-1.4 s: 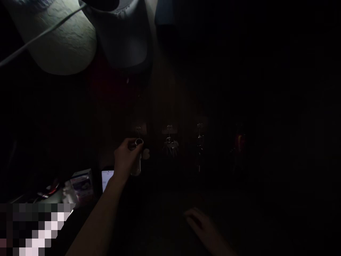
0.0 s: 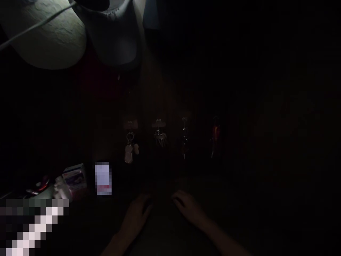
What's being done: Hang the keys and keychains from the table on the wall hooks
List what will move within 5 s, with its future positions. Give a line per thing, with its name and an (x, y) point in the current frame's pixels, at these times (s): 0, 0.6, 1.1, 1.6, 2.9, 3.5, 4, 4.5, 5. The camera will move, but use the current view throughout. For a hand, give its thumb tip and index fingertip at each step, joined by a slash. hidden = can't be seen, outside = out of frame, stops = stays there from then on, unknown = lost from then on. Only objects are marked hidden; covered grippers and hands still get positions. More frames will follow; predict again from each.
keychain with pale charms: (131, 149) (131, 149) (131, 149) (131, 149) (131, 144) (132, 146) (129, 144) (120, 139) (131, 198)
left hand: (150, 204)/(153, 198) (161, 226)/(160, 232) (124, 193)/(128, 185) (129, 190)/(133, 181) (141, 145)/(126, 139) (136, 138)/(140, 140) (133, 138)/(135, 141) (127, 128)/(128, 134) (138, 204)/(142, 192)
right hand: (175, 200)/(170, 200) (175, 217)/(169, 215) (208, 186)/(200, 165) (203, 182)/(198, 162) (175, 208)/(173, 211) (168, 181)/(161, 180) (141, 129)/(130, 124) (136, 131)/(130, 124) (146, 162)/(134, 158)

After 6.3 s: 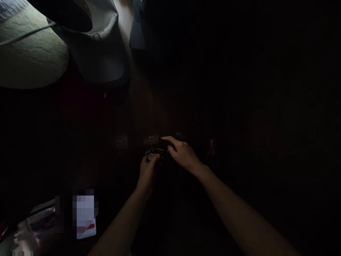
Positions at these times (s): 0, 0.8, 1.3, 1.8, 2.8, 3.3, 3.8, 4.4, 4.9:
bunch of keys with yellow tag: (152, 155) (155, 158) (152, 159) (151, 158) (152, 168) (170, 235) (168, 236) (166, 236) (169, 230)
left hand: (160, 154)/(158, 152) (159, 151)/(160, 157) (158, 156)/(158, 157) (151, 145)/(157, 154) (150, 149)/(157, 151) (159, 240)/(164, 220) unknown
right hand: (170, 148)/(161, 140) (165, 147)/(154, 139) (161, 147)/(153, 140) (159, 150)/(153, 141) (161, 147)/(153, 140) (172, 168)/(157, 157) (198, 202)/(189, 196) (200, 206)/(192, 202) (199, 206)/(191, 202)

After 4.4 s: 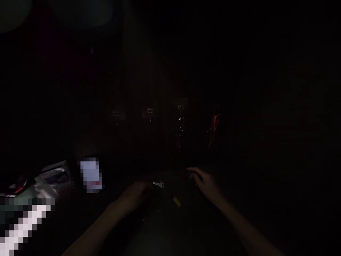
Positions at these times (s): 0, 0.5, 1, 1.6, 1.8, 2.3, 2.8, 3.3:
dark keychain with blue fob: (181, 131) (181, 131) (181, 129) (184, 128) (185, 130) (190, 169) (188, 183) (188, 183)
left hand: (153, 195)/(159, 195) (159, 188)/(164, 185) (185, 129)/(177, 121) (189, 127)/(189, 128) (189, 123)/(191, 127) (194, 169)/(196, 164) (225, 125)/(221, 127) (224, 133)/(223, 131)
right hand: (193, 174)/(186, 170) (193, 173)/(185, 170) (182, 141)/(182, 129) (196, 120)/(186, 111) (194, 119)/(182, 110) (222, 127)/(217, 116) (227, 135)/(218, 129) (230, 117)/(216, 108)

